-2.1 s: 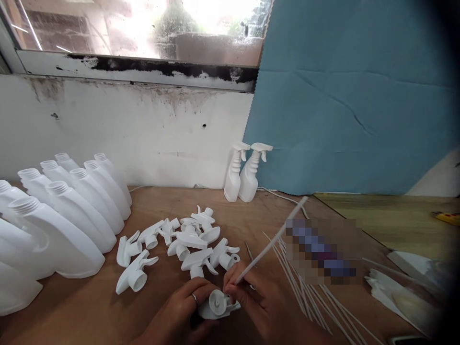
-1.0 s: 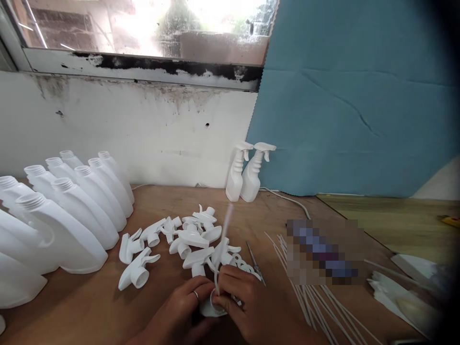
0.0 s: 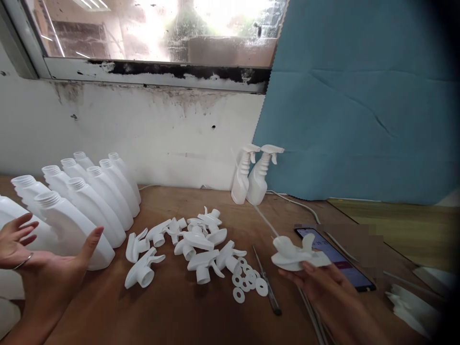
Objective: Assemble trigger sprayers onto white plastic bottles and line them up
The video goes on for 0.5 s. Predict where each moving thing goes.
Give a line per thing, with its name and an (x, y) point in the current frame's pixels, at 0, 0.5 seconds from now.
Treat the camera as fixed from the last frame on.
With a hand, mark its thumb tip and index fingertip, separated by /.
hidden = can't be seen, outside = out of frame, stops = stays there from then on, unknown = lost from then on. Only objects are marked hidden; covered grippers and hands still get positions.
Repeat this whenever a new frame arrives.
white trigger sprayer head: (298, 255) (309, 255)
thin plastic dip tube: (263, 217) (253, 250)
white plastic bottle: (76, 233) (91, 248)
right hand: (301, 262)/(300, 254) (318, 251)/(309, 248)

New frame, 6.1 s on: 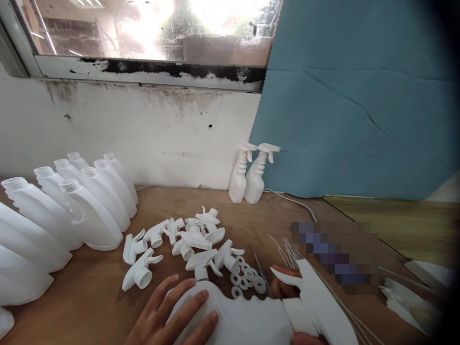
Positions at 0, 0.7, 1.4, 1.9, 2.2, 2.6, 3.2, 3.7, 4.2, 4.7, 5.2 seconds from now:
white trigger sprayer head: hidden (242, 206) (228, 148) stops
white plastic bottle: (223, 319) (207, 294) (223, 182) stops
white trigger sprayer head: (140, 270) (140, 270) (140, 270) (140, 270) (140, 270) (144, 269) (231, 320) (224, 302) (222, 307) stops
white ring washer: (259, 285) (259, 285) (259, 285) (259, 285) (259, 285) (259, 285) (254, 271) (238, 285) (225, 307) (223, 306) hidden
left hand: (200, 340)/(215, 318) (169, 314)/(175, 269) unknown

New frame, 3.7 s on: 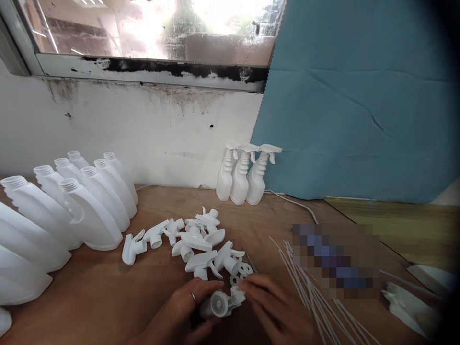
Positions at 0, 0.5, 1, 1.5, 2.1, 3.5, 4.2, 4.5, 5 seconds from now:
white trigger sprayer head: (223, 304) (221, 308) (223, 310) (221, 311) (222, 309) (227, 313) (227, 315) (222, 315) (219, 315)
white ring washer: (238, 287) (224, 310) (223, 308) hidden hidden hidden hidden hidden hidden
thin plastic dip tube: hidden hidden hidden hidden hidden hidden (302, 264) (247, 244) (239, 246)
left hand: (211, 319)/(224, 287) (211, 325)/(221, 302) (217, 324)/(226, 309) (220, 321)/(227, 309) (217, 319)/(226, 312) (214, 319)/(225, 303) (222, 342)/(227, 300) (219, 329)/(228, 302) (218, 330)/(228, 305)
right hand: (251, 297)/(234, 284) (246, 311)/(224, 301) (239, 317)/(224, 308) (235, 314)/(217, 308) (237, 321)/(216, 300) unknown

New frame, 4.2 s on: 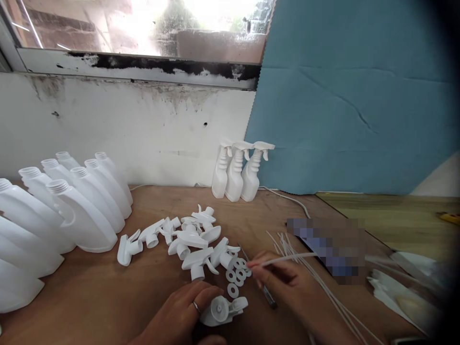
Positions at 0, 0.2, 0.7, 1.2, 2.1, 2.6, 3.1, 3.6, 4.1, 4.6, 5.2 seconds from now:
white trigger sprayer head: (224, 310) (220, 310) (217, 311) (215, 312) (228, 304) (293, 249) (297, 245) (307, 245) (270, 273) (268, 281) (270, 285)
white plastic bottle: (87, 219) (87, 219) (87, 219) (87, 219) (87, 219) (87, 219) (97, 223) (148, 244) (197, 289) (201, 299) (203, 304)
thin plastic dip tube: (295, 256) (242, 239) (235, 242) (213, 256) (131, 288) (235, 206) (240, 210) (244, 224) hidden hidden hidden
left hand: (220, 336)/(224, 295) (216, 323)/(225, 297) (216, 324)/(225, 300) (218, 323)/(222, 305) (219, 330)/(222, 296) (103, 226)/(51, 208) (115, 238)/(79, 218) (139, 253)/(142, 233) (166, 297)/(191, 276) (176, 310)/(197, 286) (178, 313)/(198, 288)
right hand: (254, 265)/(252, 272) (225, 290)/(234, 309) (225, 300)/(228, 315) (225, 301)/(229, 321) (230, 320)/(227, 294) (298, 252)/(295, 248) (304, 246)/(296, 233) (317, 246)/(311, 241) (277, 273)/(267, 258) (259, 288)/(257, 262) (256, 288)/(253, 267)

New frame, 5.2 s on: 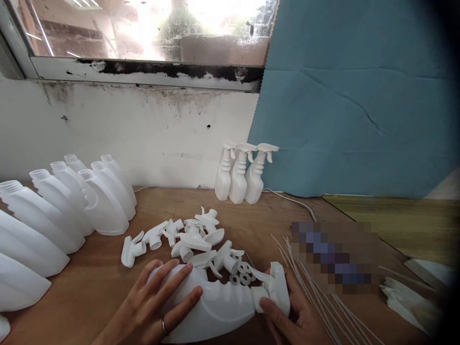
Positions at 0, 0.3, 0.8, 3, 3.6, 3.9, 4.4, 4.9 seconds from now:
white trigger sprayer head: (275, 290) (273, 290) (276, 292) (285, 243) (200, 151) (216, 152) stops
white plastic bottle: (206, 309) (206, 308) (208, 310) (211, 310) (204, 187) (211, 179) (212, 180) (212, 184)
left hand: (180, 317)/(200, 292) (181, 317)/(202, 291) (182, 321)/(202, 291) (179, 293)/(198, 269) (204, 186)/(201, 183) (211, 183)/(207, 179) (218, 198)/(213, 194) (199, 244)/(198, 231)

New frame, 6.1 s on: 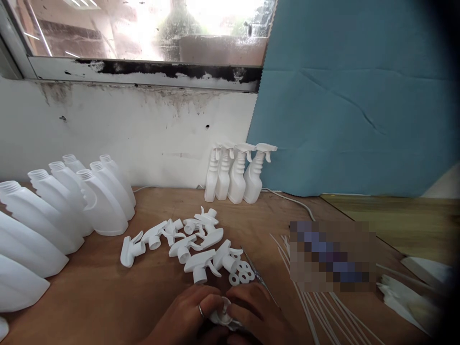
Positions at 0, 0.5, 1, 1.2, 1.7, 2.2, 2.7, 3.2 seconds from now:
thin plastic dip tube: hidden hidden hidden hidden hidden (286, 249) (275, 249) (262, 274)
left hand: (221, 328)/(228, 309) (222, 323)/(229, 317) (224, 325)/(224, 312) (225, 324)/(225, 312) (220, 321)/(225, 310) (221, 327)/(228, 303) (222, 328)/(231, 299) (224, 329)/(229, 308)
right hand: (234, 333)/(223, 308) (231, 330)/(220, 312) (284, 261)/(275, 244) (286, 263)/(276, 247) (287, 250)/(282, 238) (263, 266)/(258, 275) (227, 291)/(231, 304) (223, 302)/(230, 318)

